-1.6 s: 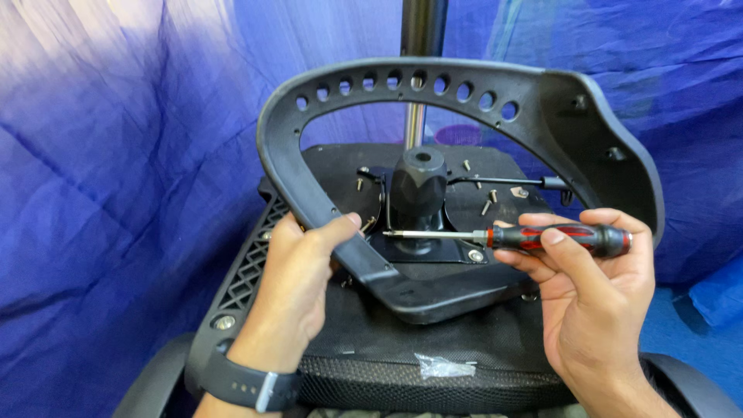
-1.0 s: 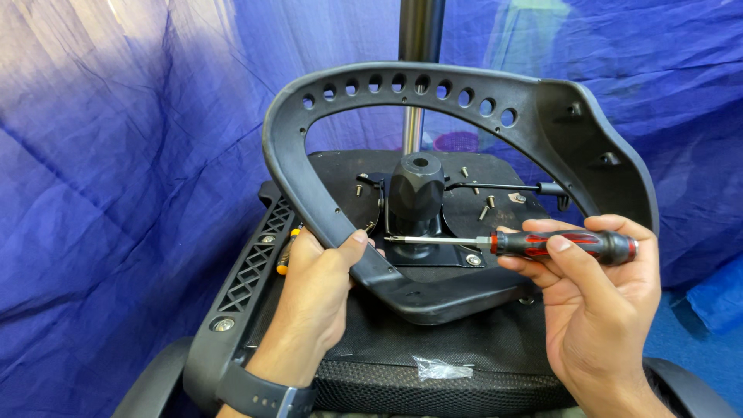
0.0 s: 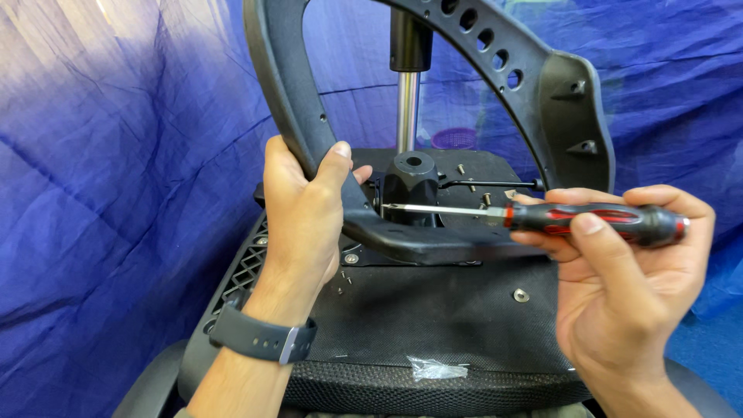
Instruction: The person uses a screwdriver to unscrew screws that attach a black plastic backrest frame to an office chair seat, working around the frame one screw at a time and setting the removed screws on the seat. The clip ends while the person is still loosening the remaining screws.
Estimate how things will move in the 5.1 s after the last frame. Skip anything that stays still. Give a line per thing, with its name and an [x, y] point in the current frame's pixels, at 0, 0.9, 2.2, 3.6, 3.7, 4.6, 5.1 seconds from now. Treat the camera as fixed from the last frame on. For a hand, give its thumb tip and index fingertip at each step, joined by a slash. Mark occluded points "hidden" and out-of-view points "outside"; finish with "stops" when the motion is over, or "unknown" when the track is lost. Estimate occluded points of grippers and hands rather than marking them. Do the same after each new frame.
red and black screwdriver: [543, 218] [515, 231] [488, 250] [495, 220] [495, 216] [473, 200] [491, 198]
small screw: [385, 206] [367, 209] [362, 207] stops
left hand: [342, 144]/[328, 136] [338, 149]/[324, 143] [337, 145]/[319, 144] [340, 143]/[321, 151] [340, 142]/[323, 150] [336, 148]/[340, 164] [340, 156]/[338, 165]
right hand: [593, 219]/[642, 188] [532, 234]/[602, 203] [498, 268]/[546, 234] [529, 213]/[542, 195] [538, 212]/[542, 188] [490, 205]/[504, 178] [525, 203]/[553, 158]

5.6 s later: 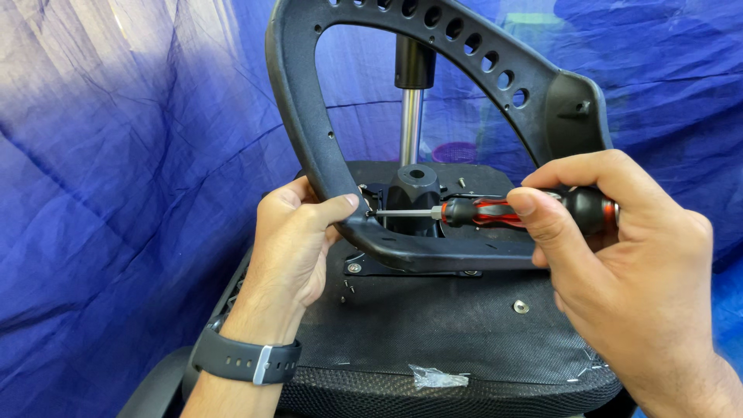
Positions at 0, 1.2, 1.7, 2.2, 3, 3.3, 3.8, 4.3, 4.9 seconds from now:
red and black screwdriver: [499, 211] [494, 220] [487, 219] [486, 215] [477, 214] [477, 220] [471, 219] [468, 224] [472, 229]
left hand: [353, 195]/[355, 183] [353, 201]/[343, 195] [351, 199]/[335, 191] stops
right hand: [520, 196]/[535, 189] [510, 222]/[527, 191] [516, 236]/[526, 183] [524, 200]/[535, 192] [516, 221]/[529, 171] [509, 208]/[514, 199] [500, 214]/[501, 184] [489, 237]/[506, 192] [498, 247]/[512, 192]

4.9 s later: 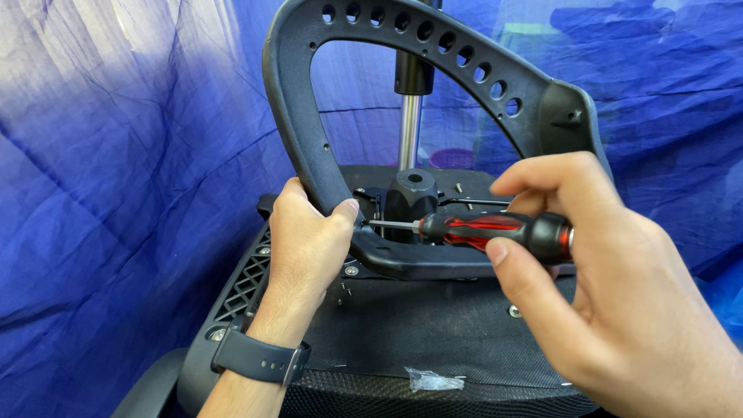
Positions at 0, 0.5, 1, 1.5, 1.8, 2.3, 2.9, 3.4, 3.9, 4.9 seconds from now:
black plastic loop frame with holes: [437, 138] [438, 140] [437, 140] [435, 141] [436, 141] [435, 143] [433, 143] [435, 144] [431, 146] [423, 167]
red and black screwdriver: [471, 230] [462, 239] [465, 234] [459, 241] [452, 242] [447, 238] [452, 237] [445, 237] [445, 238] [483, 216]
small screw: [366, 223] [365, 224] [363, 224] [361, 227] [362, 227] [359, 227] [357, 227] [356, 228] [356, 231] [353, 250]
left hand: [349, 204]/[335, 193] [351, 204]/[334, 195] [349, 205]/[333, 195] [349, 206]/[334, 195] [349, 205]/[334, 195] [348, 209]/[334, 198] [347, 211]/[333, 198] [349, 210]/[335, 197] [344, 212]/[332, 200] [336, 231]/[328, 223]
right hand: [496, 248]/[511, 194] [495, 239]/[510, 232] [494, 249]/[494, 220] [491, 265]/[496, 203] [466, 271]/[476, 233] [459, 249]/[491, 219] [462, 258]/[476, 221] [445, 249]/[487, 202] [455, 257]/[475, 225] [544, 199]/[531, 219]

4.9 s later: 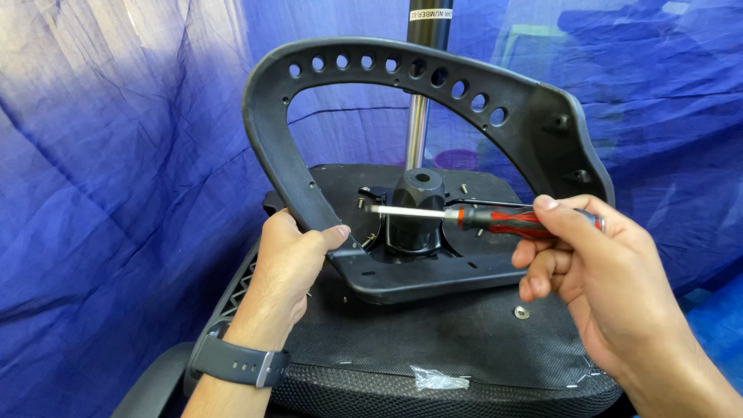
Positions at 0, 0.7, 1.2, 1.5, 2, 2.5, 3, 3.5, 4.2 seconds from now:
black plastic loop frame with holes: [432, 168] [428, 165] [438, 178] [436, 180] [438, 184] stops
red and black screwdriver: [492, 218] [459, 243] [430, 246] [431, 249] [428, 243] [429, 247] [420, 256] [421, 262] [425, 261]
small screw: hidden [309, 289] [309, 289] [309, 289] hidden hidden hidden [340, 210] [334, 198]
left hand: [344, 231]/[336, 222] [328, 212]/[334, 203] [336, 246]/[332, 235] [310, 263]/[313, 238] [318, 287]/[311, 283] [312, 289]/[301, 281] [322, 275]/[305, 285] [333, 211]/[338, 205] [329, 199]/[334, 186]
right hand: [555, 203]/[541, 223] [471, 275]/[449, 250] [444, 287]/[456, 267] [441, 289]/[448, 271] [423, 277]/[451, 280] [421, 279]/[447, 277] [422, 295]/[445, 294] [426, 301]/[441, 275] [435, 291]/[438, 263]

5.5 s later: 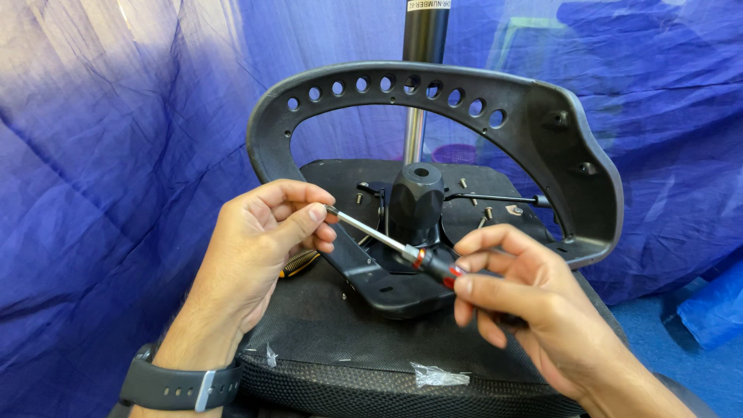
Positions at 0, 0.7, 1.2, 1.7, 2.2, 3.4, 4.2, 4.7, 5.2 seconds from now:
red and black screwdriver: [428, 261] [449, 233] [444, 237] [436, 244] [431, 246] [427, 233] [424, 234] [423, 231] [422, 228]
left hand: [322, 209]/[330, 202] [317, 211]/[322, 184] [291, 201]/[269, 192] [312, 212]/[303, 199] [315, 215]/[312, 194] stops
right hand: [466, 282]/[461, 257] [506, 241]/[503, 233] [484, 250]/[482, 236] [461, 256]/[468, 243] [452, 262]/[462, 243] [455, 254]/[489, 193] [463, 233]/[490, 200] [451, 235]/[486, 187] [452, 243]/[485, 191]

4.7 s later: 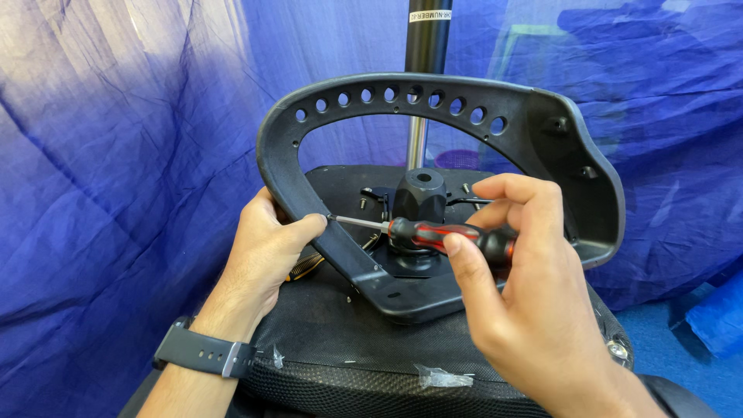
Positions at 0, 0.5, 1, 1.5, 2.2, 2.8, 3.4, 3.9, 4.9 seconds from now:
right hand: [454, 237]/[487, 190] [455, 245]/[487, 193] [444, 244]/[478, 207] [431, 238]/[462, 214] [450, 255]/[475, 195] [452, 250]/[471, 191] [448, 248]/[463, 206] [437, 249]/[442, 224] [431, 244]/[444, 225]

